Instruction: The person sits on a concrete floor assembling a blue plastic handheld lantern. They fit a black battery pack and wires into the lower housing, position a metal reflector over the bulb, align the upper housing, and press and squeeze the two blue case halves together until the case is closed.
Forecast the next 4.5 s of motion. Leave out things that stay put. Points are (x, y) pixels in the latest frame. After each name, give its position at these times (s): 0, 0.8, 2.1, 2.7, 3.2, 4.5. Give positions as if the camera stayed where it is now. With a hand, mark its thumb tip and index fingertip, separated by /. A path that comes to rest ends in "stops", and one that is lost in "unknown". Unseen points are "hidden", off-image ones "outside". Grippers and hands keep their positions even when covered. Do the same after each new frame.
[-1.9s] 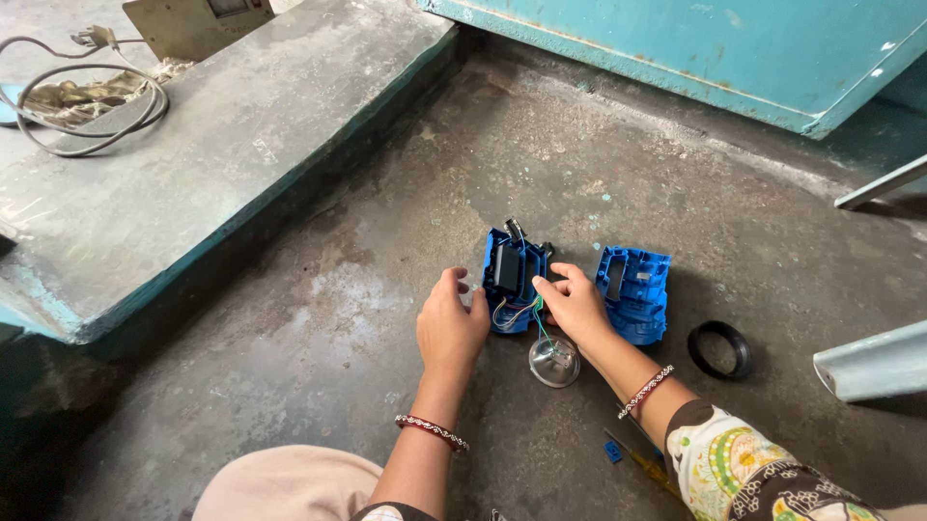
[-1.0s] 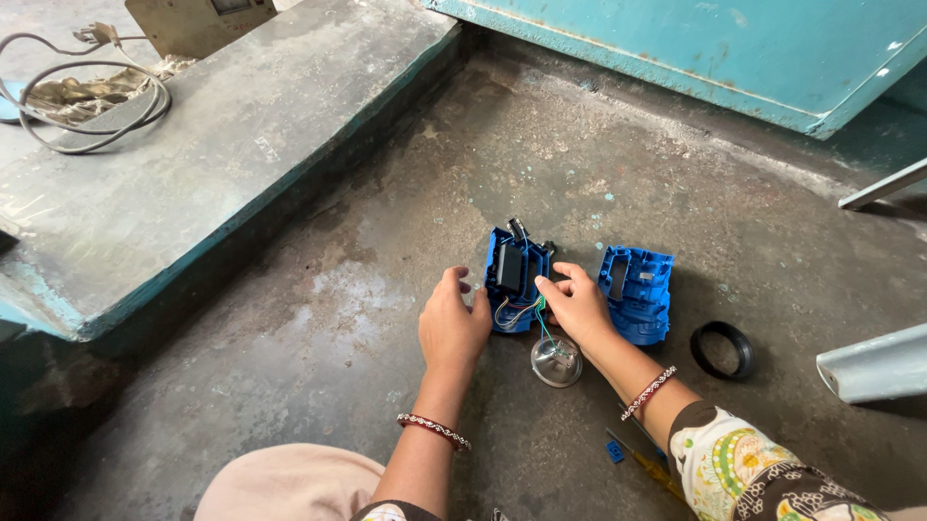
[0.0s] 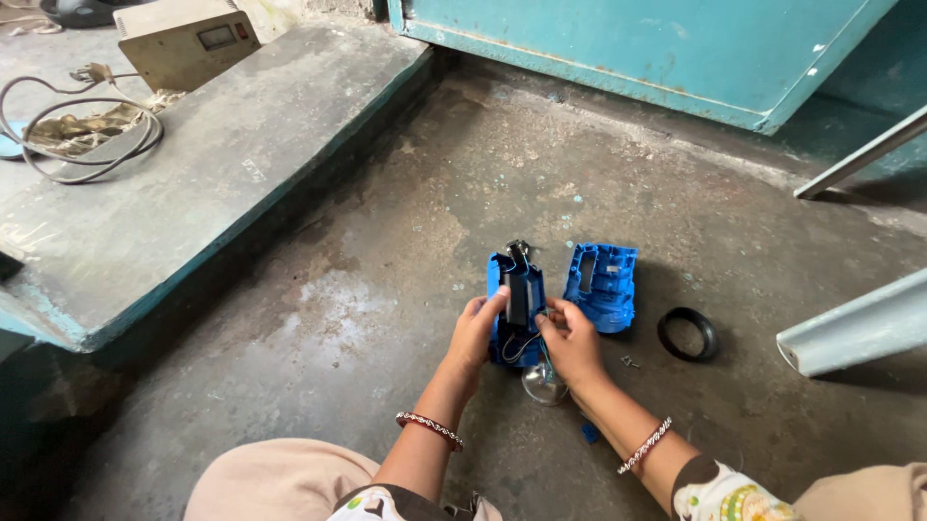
small black wired plug holder: (519, 252) (518, 258) (542, 280) (537, 280) (535, 279) (525, 285)
left hand: (501, 290)/(503, 299) (503, 295)/(514, 285) (529, 321)/(512, 262) (524, 316)/(511, 260) (518, 313)/(514, 265) (510, 315)/(515, 269)
right hand: (538, 320)/(542, 302) (563, 283)/(567, 267) (551, 287)/(548, 272) (549, 290)/(548, 276) (544, 292)/(544, 275) (525, 300)/(530, 265)

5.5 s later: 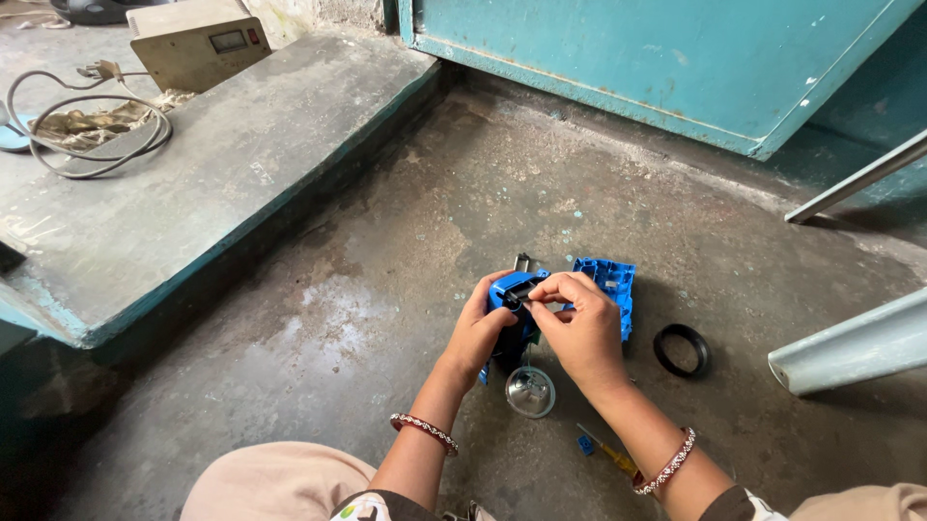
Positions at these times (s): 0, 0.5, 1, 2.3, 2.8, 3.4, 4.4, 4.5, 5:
blue lantern housing half with battery and wires: (511, 321) (503, 321) (479, 311) (496, 320) (512, 327) (516, 330) (515, 337) stops
small black wired plug holder: (520, 294) (507, 285) (465, 275) (489, 282) (510, 291) stops
small two-pin plug piece: (523, 262) (523, 262) (523, 262) (535, 271) (545, 289) (545, 297) (537, 302) (536, 301) (529, 301)
left hand: (511, 316)/(516, 275) (494, 306)/(496, 267) (459, 298)/(459, 277) (502, 292)/(484, 267) (524, 303)/(504, 271) (527, 314)/(513, 276) (522, 318)/(511, 275) stops
right hand: (532, 303)/(535, 294) (521, 294)/(526, 286) (557, 273)/(562, 258) (534, 277)/(534, 274) (541, 298)/(542, 279) (530, 310)/(536, 280) (532, 305)/(531, 290) (535, 306)/(534, 291) (526, 308)/(526, 293)

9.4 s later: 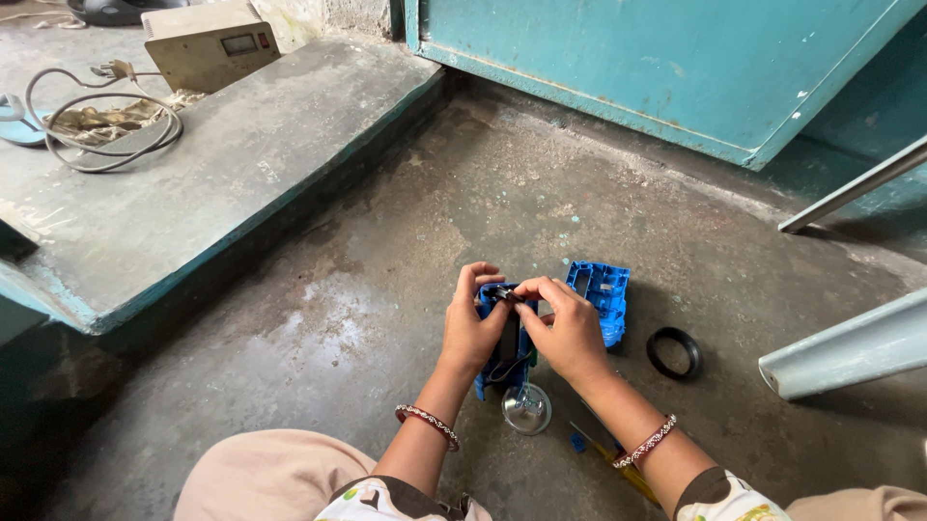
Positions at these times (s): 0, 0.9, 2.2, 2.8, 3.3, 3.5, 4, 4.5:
left hand: (507, 300)/(491, 269) (520, 305)/(512, 289) (519, 308)/(514, 295) (514, 307)/(510, 293) (492, 304)/(493, 280) (489, 303)/(485, 281) (487, 301)/(489, 300) (489, 306)/(493, 300)
right hand: (517, 305)/(518, 289) (529, 305)/(527, 290) (533, 307)/(528, 290) (530, 306)/(525, 289) (515, 306)/(514, 294) (515, 306)/(514, 293) (506, 311)/(505, 296) (505, 316)/(496, 293)

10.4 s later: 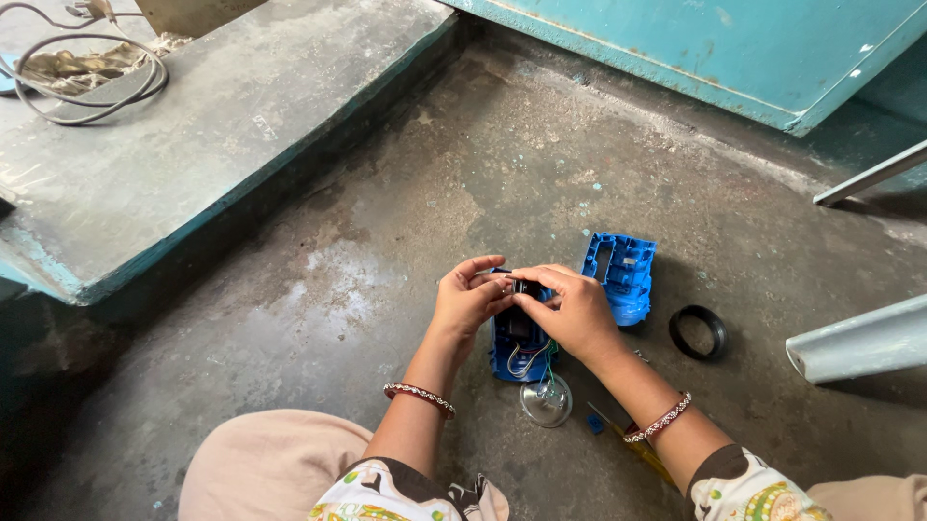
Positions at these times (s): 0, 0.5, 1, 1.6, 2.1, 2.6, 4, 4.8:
small two-pin plug piece: (529, 288) (529, 288) (542, 270) (533, 282) (530, 279) (528, 286) hidden hidden
right hand: (520, 296)/(515, 270) (522, 296)/(517, 272) (537, 284)/(539, 264) (527, 295)/(527, 272) (530, 291)/(529, 266) (525, 299)/(522, 273) (522, 299)/(520, 277) (532, 292)/(534, 273)

